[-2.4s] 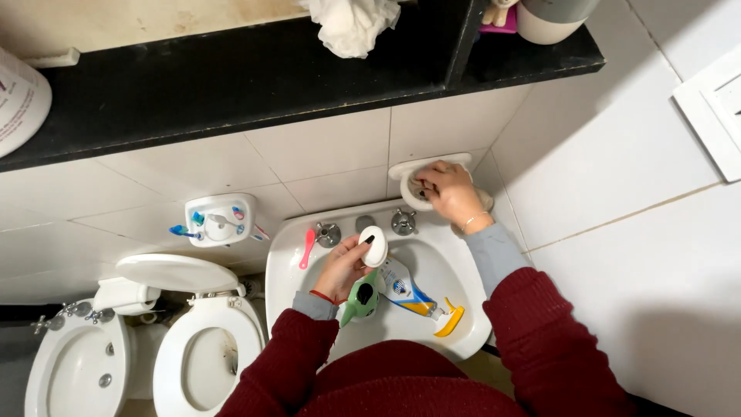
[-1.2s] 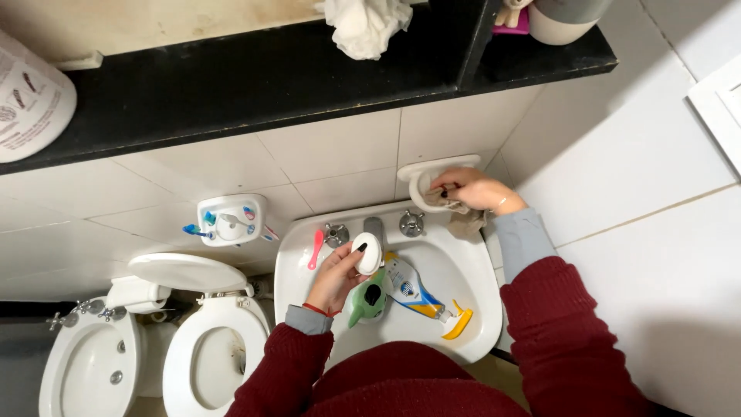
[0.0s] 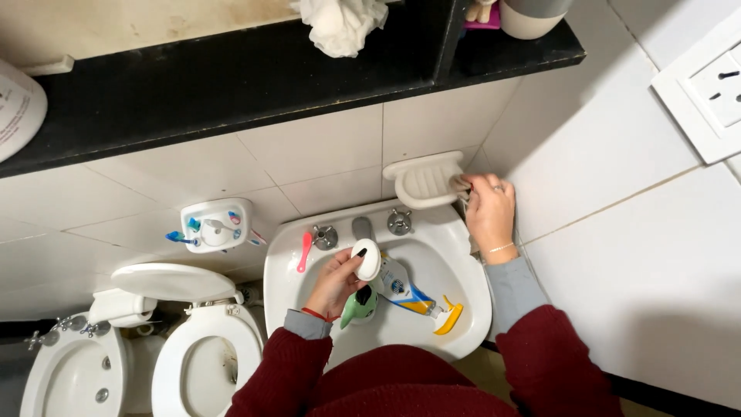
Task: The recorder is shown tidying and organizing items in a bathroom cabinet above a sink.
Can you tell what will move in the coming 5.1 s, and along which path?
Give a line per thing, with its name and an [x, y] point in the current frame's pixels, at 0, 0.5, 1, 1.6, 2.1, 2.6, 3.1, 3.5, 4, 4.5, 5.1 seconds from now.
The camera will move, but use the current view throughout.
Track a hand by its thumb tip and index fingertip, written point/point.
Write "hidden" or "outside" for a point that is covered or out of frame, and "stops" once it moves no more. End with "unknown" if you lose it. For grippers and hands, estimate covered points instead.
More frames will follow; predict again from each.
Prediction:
white oval soap bar: [367, 259] [353, 261] [351, 254] [353, 256] [347, 260] [327, 268] [330, 264] [329, 265] [323, 269] [318, 274] [307, 280]
beige cleaning cloth: [462, 190] [435, 170] [442, 203] [427, 184] [433, 191] [381, 173] [358, 140] [363, 159] [360, 186] [314, 155] [303, 158]
left hand: [356, 256]/[364, 249] [344, 258]/[352, 250] [341, 255]/[349, 247] [344, 256]/[352, 246] [338, 259]/[346, 250] [318, 266]/[327, 257] [321, 265]/[329, 256] [319, 264]/[328, 256] [312, 269]/[320, 260] [308, 274]/[316, 265] [295, 279]/[303, 269]
right hand: [472, 190]/[461, 176] [438, 173]/[439, 167] [429, 183]/[421, 175] [424, 182]/[419, 176] [423, 182]/[416, 164] [366, 186]/[354, 175] [364, 142]/[352, 132] [359, 166]/[352, 161] [344, 194]/[339, 189] [303, 152]/[292, 140] [293, 150]/[276, 139]

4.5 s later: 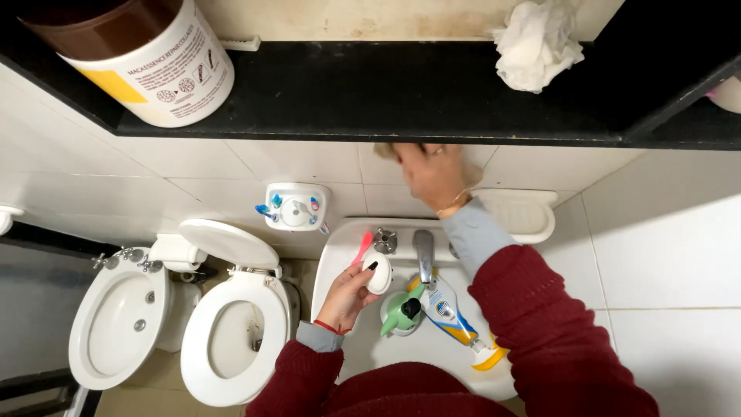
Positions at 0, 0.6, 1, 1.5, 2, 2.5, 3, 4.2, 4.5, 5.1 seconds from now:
white oval soap bar: [376, 273] [364, 275] [349, 278] [352, 277] [352, 276] [405, 276] [415, 278] [416, 275] [403, 274] [408, 274]
beige cleaning cloth: [419, 160] [408, 161] [374, 192] [344, 156] [403, 182] [533, 250] [562, 233] [508, 220] [529, 243] [488, 259]
left hand: [368, 271]/[375, 263] [354, 272]/[361, 264] [340, 276]/[348, 268] [343, 274]/[350, 268] [343, 273]/[351, 266] [397, 270]/[405, 264] [409, 273]/[416, 268] [409, 269]/[415, 264] [397, 271]/[404, 263] [401, 269]/[408, 264]
right hand: [408, 155]/[404, 141] [400, 151]/[389, 136] [354, 201]/[351, 196] [337, 149]/[321, 136] [406, 183]/[400, 174] [574, 220]/[576, 201] [577, 219]/[587, 210] [504, 214]/[504, 199] [532, 228]/[528, 217] [509, 254]/[511, 235]

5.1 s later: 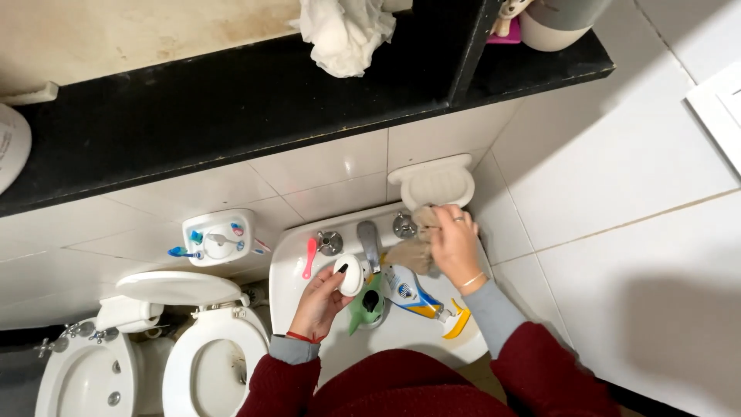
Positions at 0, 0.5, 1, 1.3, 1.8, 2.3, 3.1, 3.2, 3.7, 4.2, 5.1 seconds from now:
beige cleaning cloth: [417, 241] [478, 223] [462, 183] [454, 182] [450, 188] [452, 189] [450, 197] [449, 196] [451, 195] [449, 214] [453, 210]
right hand: [436, 230]/[432, 210] [511, 222]/[502, 200] [476, 187]/[473, 175] [457, 184]/[485, 177] [454, 179]/[452, 181] [460, 185]/[460, 190] [452, 175]/[455, 170] [452, 175]/[454, 170] [454, 176]/[462, 184] [455, 186]/[457, 207] [463, 187]/[485, 191]

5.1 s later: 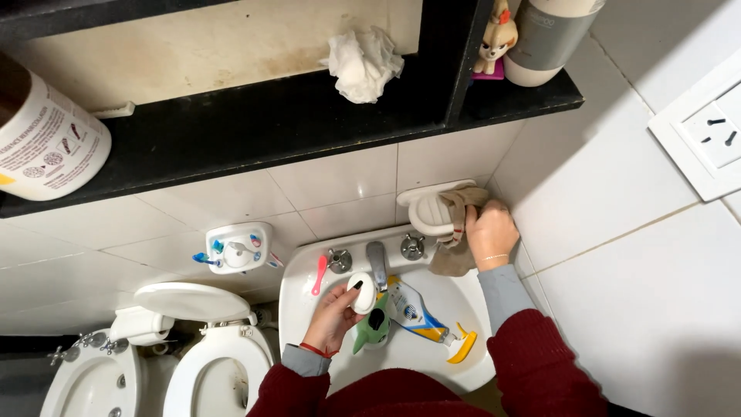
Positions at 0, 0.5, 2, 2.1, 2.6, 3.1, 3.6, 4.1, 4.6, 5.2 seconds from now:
beige cleaning cloth: [459, 227] [457, 228] [458, 237] [457, 237] [457, 231] [456, 228] [439, 241] [420, 197] [422, 213] [410, 220]
right hand: [468, 206]/[488, 210] [467, 200]/[471, 210] [462, 207]/[468, 223] [460, 208]/[466, 228] [459, 204]/[470, 216] [461, 198]/[468, 204] [448, 219]/[448, 228] [419, 202]/[437, 192] [409, 205]/[423, 196] [408, 222]/[414, 215]

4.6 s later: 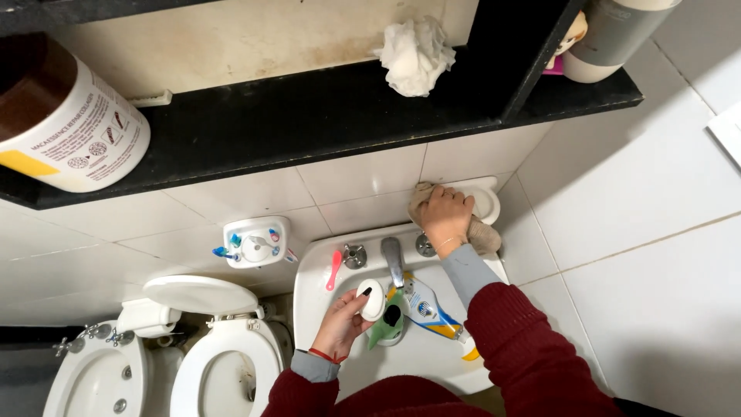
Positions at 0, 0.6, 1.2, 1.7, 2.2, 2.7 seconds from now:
beige cleaning cloth: [440, 211] [429, 218] [471, 231] [452, 202] [445, 214] [472, 233]
right hand: [427, 202]/[442, 194] [427, 220]/[433, 212] [483, 221]/[489, 207] [455, 198]/[461, 193] [451, 214]/[437, 206] [482, 212]/[477, 205]

